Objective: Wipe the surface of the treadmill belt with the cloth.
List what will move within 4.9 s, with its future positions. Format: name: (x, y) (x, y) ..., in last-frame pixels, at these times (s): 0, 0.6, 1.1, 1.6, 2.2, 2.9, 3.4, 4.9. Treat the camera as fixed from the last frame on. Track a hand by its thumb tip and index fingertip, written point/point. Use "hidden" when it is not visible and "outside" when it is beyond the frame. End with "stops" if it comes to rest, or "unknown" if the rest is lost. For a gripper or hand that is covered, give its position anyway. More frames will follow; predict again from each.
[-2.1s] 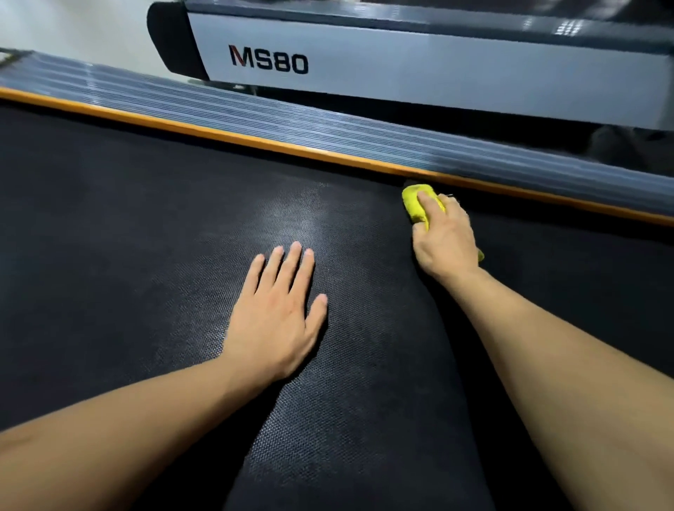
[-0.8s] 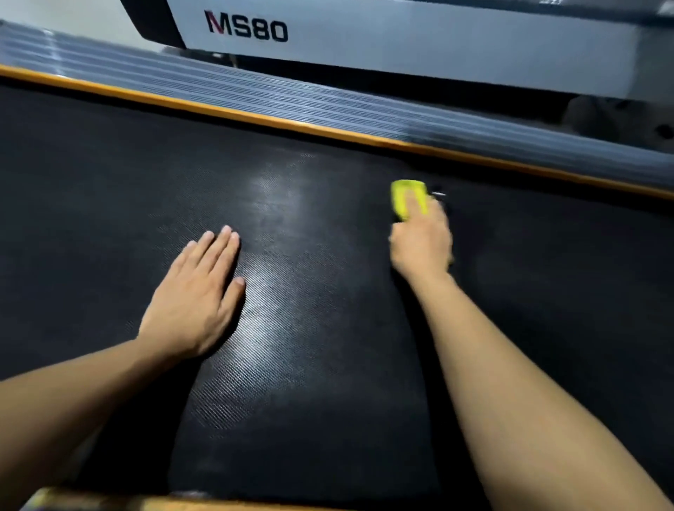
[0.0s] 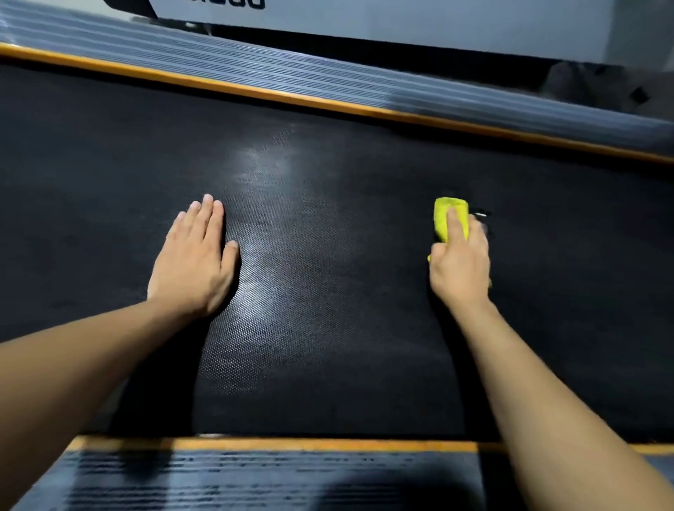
yellow and black cleaning cloth: (457, 227) (349, 260) (273, 298) (385, 320) (257, 336) (369, 331) (234, 310) (262, 130)
left hand: (234, 240)/(215, 204) (219, 274)/(205, 239) (210, 333)/(201, 285) (212, 381)/(205, 299) (213, 385)/(210, 294) (146, 387)/(147, 294) (151, 347)/(163, 278) (124, 207)/(122, 165)
right hand: (440, 246)/(456, 212) (346, 298)/(343, 249) (254, 338)/(258, 277) (389, 345)/(375, 298) (239, 379)/(246, 320) (349, 359)/(368, 310) (225, 339)/(211, 287) (244, 142)/(253, 128)

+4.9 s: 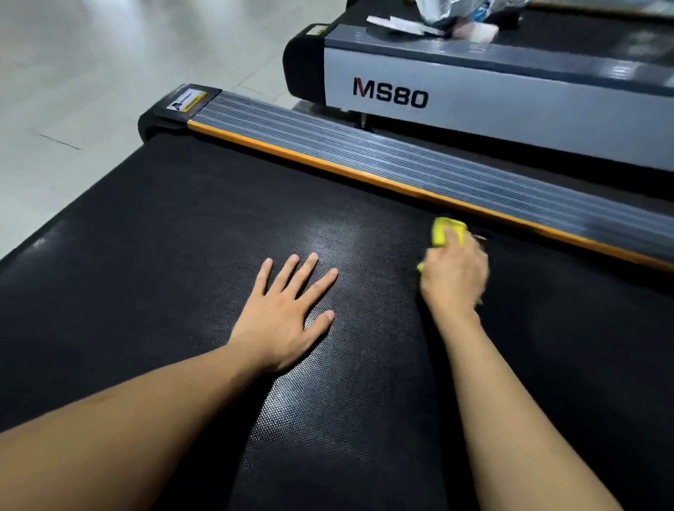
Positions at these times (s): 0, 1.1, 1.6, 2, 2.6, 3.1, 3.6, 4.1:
yellow and black cleaning cloth: (452, 242) (306, 243) (498, 319) (268, 281) (439, 361) (429, 411) (216, 413) (379, 499)
left hand: (331, 309)/(334, 265) (294, 319)/(272, 272) (257, 384)/(244, 328) (229, 404)/(200, 344) (231, 460)/(212, 352) (222, 501)/(181, 361) outside/(181, 362) outside/(180, 359)
right hand: (433, 252)/(439, 236) (288, 267)/(292, 242) (475, 330)/(491, 302) (245, 307)/(252, 265) (404, 378)/(425, 346) (411, 437)/(429, 386) (191, 461)/(201, 385) outside/(373, 449)

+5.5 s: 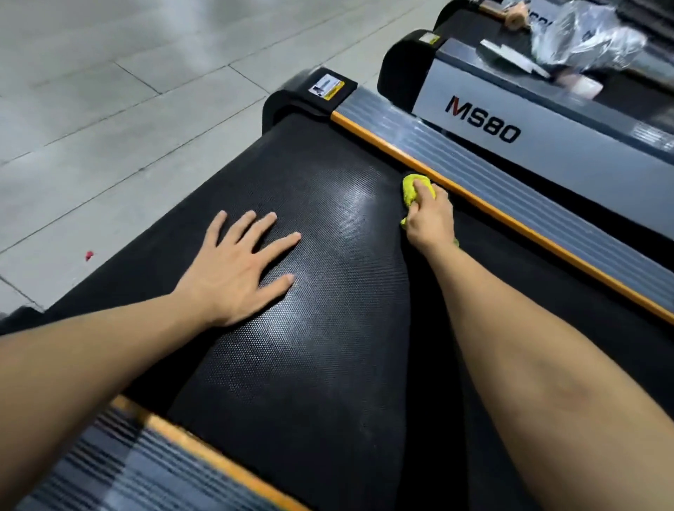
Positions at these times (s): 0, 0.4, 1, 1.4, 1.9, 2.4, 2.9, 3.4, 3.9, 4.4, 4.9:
yellow and black cleaning cloth: (421, 200) (376, 172) (425, 201) (294, 127) (417, 203) (352, 190) (250, 167) (427, 266) (246, 207) (342, 271) (114, 294)
left hand: (293, 274)/(297, 230) (294, 274)/(298, 230) (269, 279)/(275, 232) (260, 277)/(267, 229) (262, 276)/(267, 227) (254, 275)/(254, 227) (254, 279)/(249, 237) (249, 285)/(243, 244) (198, 335)/(203, 270) (205, 336)/(201, 274) (22, 300)/(36, 272)
right hand: (416, 203)/(419, 183) (367, 179)/(369, 159) (419, 203)/(422, 189) (287, 130)/(281, 117) (404, 207)/(408, 190) (343, 207)/(342, 180) (247, 182)/(238, 163) (429, 280)/(423, 253) (238, 226)/(231, 191) (327, 291)/(331, 258) (133, 327)/(97, 294)

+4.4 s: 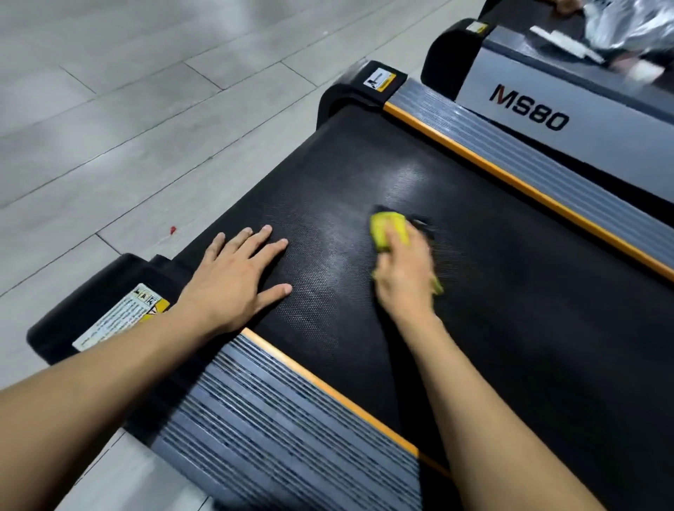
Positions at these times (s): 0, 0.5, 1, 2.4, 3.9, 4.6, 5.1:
yellow and black cleaning cloth: (398, 240) (223, 248) (327, 207) (399, 282) (374, 346) (357, 115) (223, 205)
left hand: (292, 284)/(285, 237) (170, 245)/(173, 227) (193, 259)/(196, 252) (306, 311)/(290, 256) (300, 302)/(289, 253) (262, 290)/(259, 268) (259, 294)/(254, 283)
right hand: (385, 256)/(387, 230) (238, 274)/(210, 249) (322, 225)/(312, 197) (404, 311)/(383, 281) (380, 372)/(358, 334) (354, 119)/(353, 107) (233, 211)/(218, 209)

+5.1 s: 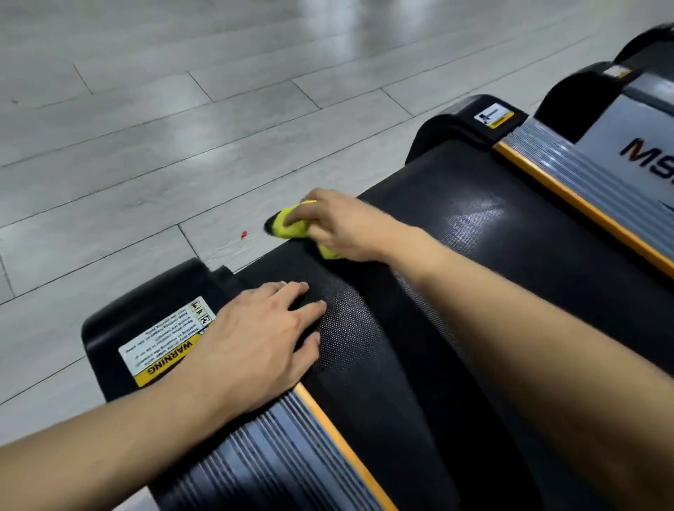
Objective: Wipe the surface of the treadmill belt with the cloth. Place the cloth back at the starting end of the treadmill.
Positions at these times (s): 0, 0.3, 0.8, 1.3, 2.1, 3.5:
yellow and black cleaning cloth: (299, 225) (444, 154) (299, 298) (341, 358) (316, 301) (248, 503)
left hand: (316, 338)/(312, 320) (315, 333)/(310, 317) (236, 278)/(244, 279) (302, 342)/(289, 315) (333, 308)/(307, 261) (263, 459)/(268, 385)
right hand: (308, 234)/(292, 228) (445, 164)/(444, 147) (306, 330)/(274, 298) (338, 360)/(373, 332) (359, 303)/(365, 216) (306, 480)/(355, 456)

